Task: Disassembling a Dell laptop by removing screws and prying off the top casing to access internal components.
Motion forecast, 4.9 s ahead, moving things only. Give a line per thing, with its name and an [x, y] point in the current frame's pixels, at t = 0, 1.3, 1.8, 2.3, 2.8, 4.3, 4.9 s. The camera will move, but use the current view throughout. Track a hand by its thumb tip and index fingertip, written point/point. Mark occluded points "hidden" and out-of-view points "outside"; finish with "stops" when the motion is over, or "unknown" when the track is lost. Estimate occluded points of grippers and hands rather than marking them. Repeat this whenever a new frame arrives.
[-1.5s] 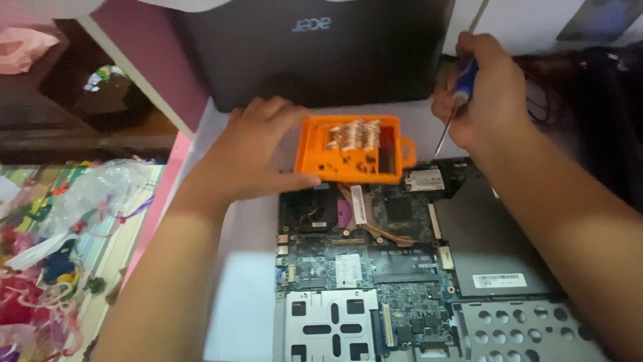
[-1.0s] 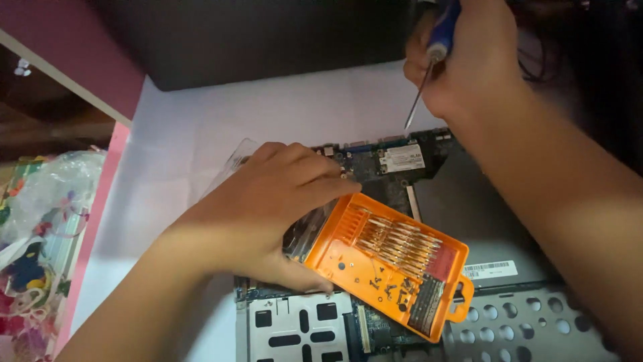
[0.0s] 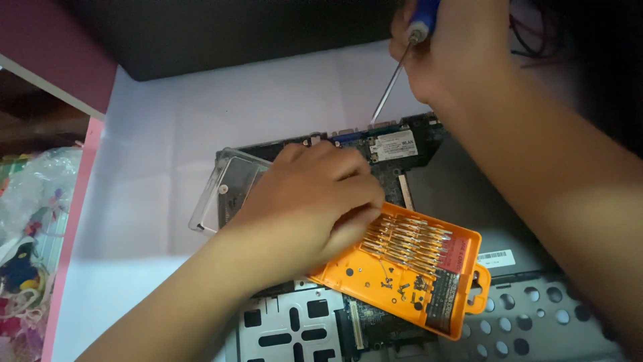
orange screwdriver bit case with clear lid: [397, 267] [404, 271] [404, 271] [399, 266] [335, 174] [216, 121] [216, 121]
blue-handled screwdriver: [421, 22] [410, 25] [409, 23] [409, 20] [421, 9] hidden [479, 98]
left hand: [371, 213]/[370, 210] [366, 265]/[346, 240] [319, 237]/[343, 232] [349, 346]/[345, 215] [310, 230]/[284, 153] [280, 183]/[265, 185] [275, 110]/[257, 109]
right hand: outside outside outside outside outside outside [514, 5]/[496, 34]

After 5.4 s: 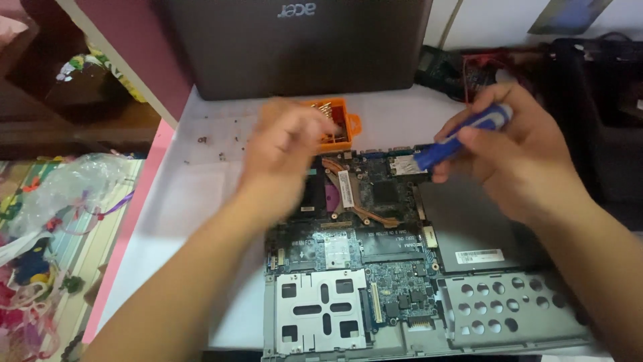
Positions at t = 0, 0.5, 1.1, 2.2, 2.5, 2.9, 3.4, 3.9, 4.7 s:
blue-handled screwdriver: [442, 151] [438, 181] [436, 191] [426, 200] [425, 196] [423, 196] [433, 200] [425, 212] [422, 221]
left hand: [318, 127]/[328, 133] [365, 199]/[376, 182] [377, 206]/[383, 190] [360, 214]/[377, 195] [362, 213]/[379, 194] [371, 205]/[374, 194] [382, 217]/[391, 209] [388, 226]/[397, 214] [390, 224]/[372, 223]
right hand: [474, 138]/[480, 111] [460, 207]/[497, 175] [454, 218]/[495, 195] [444, 217]/[480, 205] [445, 199]/[444, 175] [440, 215]/[447, 195] [446, 220]/[453, 187] [439, 233]/[428, 203] [419, 248]/[406, 219]

